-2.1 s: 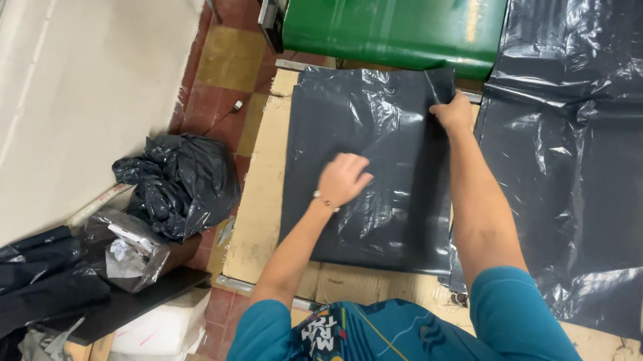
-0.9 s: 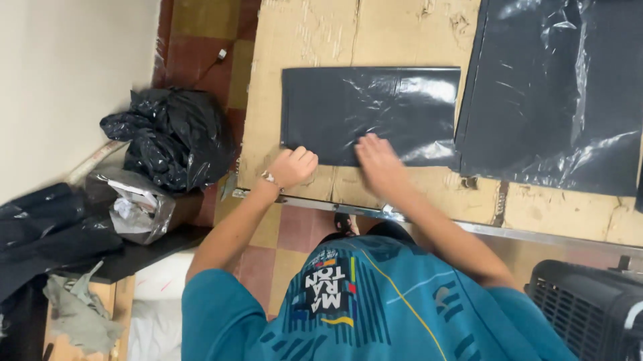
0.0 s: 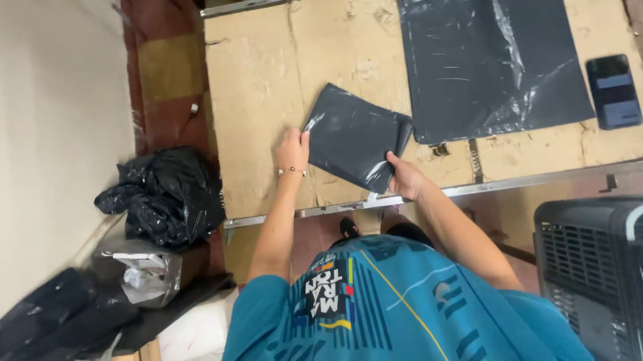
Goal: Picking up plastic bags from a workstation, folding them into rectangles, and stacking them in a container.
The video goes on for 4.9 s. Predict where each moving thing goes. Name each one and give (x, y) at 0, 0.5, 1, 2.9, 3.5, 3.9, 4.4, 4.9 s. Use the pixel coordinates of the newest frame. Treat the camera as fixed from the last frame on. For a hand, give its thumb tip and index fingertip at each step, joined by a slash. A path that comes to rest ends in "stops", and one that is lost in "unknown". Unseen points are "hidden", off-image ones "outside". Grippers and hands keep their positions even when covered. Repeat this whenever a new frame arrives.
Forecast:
black plastic bag: (357, 138) (310, 132) stops
black plastic bag: (492, 65) (459, 69) (431, 65) (470, 95) (418, 94) (429, 86) (426, 97) (419, 112)
left hand: (310, 131)/(299, 137) (305, 123)/(287, 102) (412, 150)/(430, 110) (424, 22)/(417, 19) (381, 112)/(363, 112) (376, 142)/(371, 140) (451, 91)/(439, 69) (411, 58)/(425, 55)
right hand: (385, 148)/(379, 166) (508, 88)/(513, 79) (522, 66)/(580, 34) outside (511, 65)/(516, 65) (532, 126)/(544, 114) (513, 39)/(531, 11) (486, 13)/(491, 1)

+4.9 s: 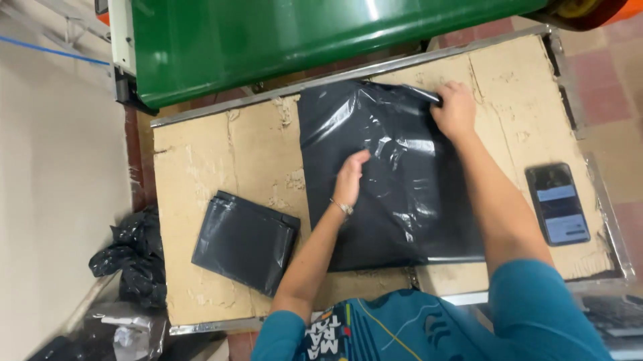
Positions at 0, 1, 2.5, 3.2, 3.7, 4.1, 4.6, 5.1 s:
black plastic bag: (245, 242) (245, 242) (245, 242) (269, 223) (250, 235) (262, 225) (268, 223) (350, 287)
black plastic bag: (392, 175) (400, 213) (494, 290) (306, 261) (249, 230) (250, 227) (261, 224) (353, 296)
left hand: (353, 159)/(370, 153) (357, 271)/(354, 256) (416, 291)/(409, 281) (232, 215)/(224, 214) (181, 231)/(201, 228) (222, 236)/(204, 228) (238, 210)/(221, 205) (300, 337)/(293, 305)
right hand: (434, 106)/(437, 95) (415, 262)/(407, 242) (464, 275)/(459, 269) (301, 282)/(314, 252) (288, 235)/(291, 225) (283, 256)/(283, 237) (245, 285)/(245, 254) (390, 322)/(402, 309)

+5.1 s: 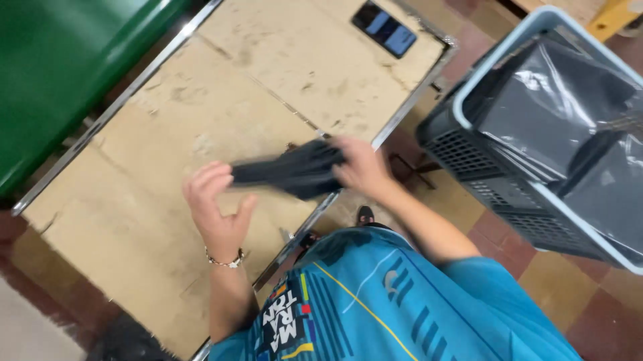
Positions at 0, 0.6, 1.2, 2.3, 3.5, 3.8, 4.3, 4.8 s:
black plastic bag: hidden hidden (33, 84) (190, 217) (184, 213) (185, 220) (180, 210) (196, 201)
black plastic bag: hidden hidden outside (242, 56) stops
left hand: (253, 191)/(230, 174) (191, 156)/(187, 156) (95, 130)/(112, 127) (250, 233)/(244, 233) (247, 258)/(238, 256) (247, 267)/(244, 266) (207, 293)/(196, 307) (230, 280)/(236, 278)
right hand: (332, 162)/(332, 146) (494, 89)/(533, 71) outside/(217, 18) (280, 199)/(277, 189) (287, 191)/(285, 182) (251, 187)/(274, 185) (240, 198)/(243, 187) (241, 167)/(240, 152)

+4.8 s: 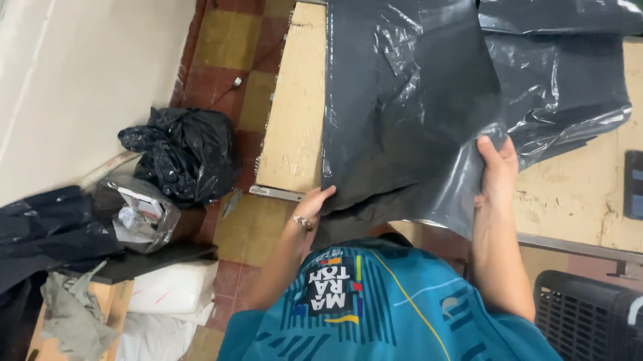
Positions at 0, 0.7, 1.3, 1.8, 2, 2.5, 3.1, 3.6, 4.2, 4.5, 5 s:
black plastic bag: (407, 120) (438, 89) (398, 84) (402, 82) (401, 79) (402, 113) (406, 113) (403, 122) (379, 154) (389, 154) (367, 143)
black plastic bag: (563, 75) (563, 75) (563, 75) (563, 75) (563, 75) (563, 75) (563, 75) (563, 75) (563, 75) (563, 75) (560, 109)
left hand: (338, 185)/(333, 188) (305, 145)/(320, 146) (350, 46)/(332, 40) (412, 82)/(407, 63) (392, 67)/(398, 63) (335, 93)/(341, 85) (325, 123)/(331, 110) (342, 166)/(341, 150) (366, 211)/(359, 207) (343, 125)/(353, 150) (334, 131)/(324, 129)
right hand: (479, 139)/(491, 130) (574, 92)/(569, 76) (463, 38)/(469, 39) (455, 25)/(469, 16) (454, 32)/(465, 21) (476, 119)/(474, 108) (478, 124)/(478, 103) (471, 170)/(466, 160) (363, 209)/(362, 192) (413, 179)/(408, 193) (482, 167)/(481, 168)

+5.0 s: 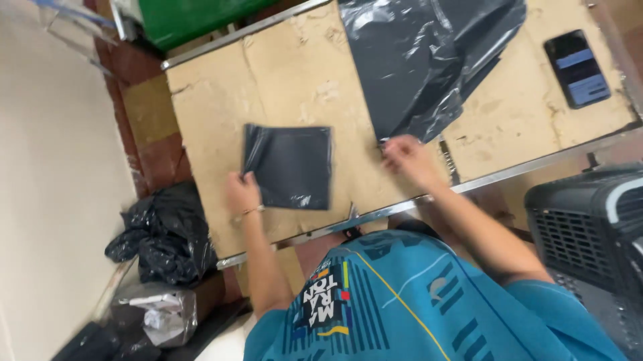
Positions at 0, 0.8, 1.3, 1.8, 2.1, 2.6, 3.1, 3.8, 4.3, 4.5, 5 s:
black plastic bag: (288, 167) (270, 175) stops
black plastic bag: (427, 60) (430, 9) (428, 83) (418, 89) (419, 85) (444, 80) (501, 142) (404, 69) (404, 64) stops
left hand: (252, 174)/(242, 177) (398, 135)/(399, 120) (417, 204)/(398, 162) (432, 199)/(421, 159) (435, 205)/(424, 164) (377, 187)/(388, 177) (449, 283)/(406, 267) (330, 59)/(322, 59) (396, 59)/(391, 44) (424, 76)/(418, 60) (343, 52)/(371, 54)
right hand: (389, 147)/(390, 147) (502, 19)/outside (506, 108)/(518, 89) (488, 114)/(497, 115) (500, 108)/(507, 111) (545, 106)/(533, 89) outside outside (438, 0)/outside outside outside

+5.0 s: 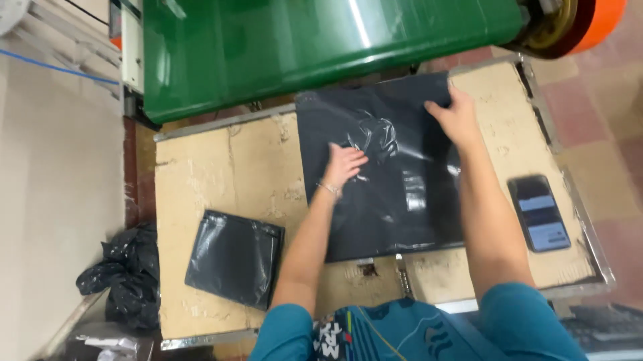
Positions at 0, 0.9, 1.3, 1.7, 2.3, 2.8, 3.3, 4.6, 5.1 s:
black plastic bag: (234, 259) (234, 259) (234, 259) (234, 259) (234, 259) (253, 248) (265, 241) hidden hidden
black plastic bag: (384, 165) (389, 202) (409, 220) (433, 226) (440, 251) (247, 247) (253, 247) hidden hidden
black plastic bag: hidden hidden hidden hidden hidden hidden hidden (216, 101) (236, 97)
left hand: (331, 145)/(357, 149) (353, 254)/(342, 235) (396, 272)/(389, 264) (394, 196)/(380, 201) (413, 241)/(402, 232) (197, 245)/(190, 249) (230, 236)/(211, 228) (250, 235)/(250, 229) (261, 188)/(257, 170)
right hand: (430, 106)/(433, 94) (453, 241)/(445, 219) (379, 277)/(380, 252) (452, 259)/(441, 257) (446, 275)/(456, 267) (287, 265)/(291, 257) (275, 265)/(284, 237) outside (474, 115)/(502, 100)

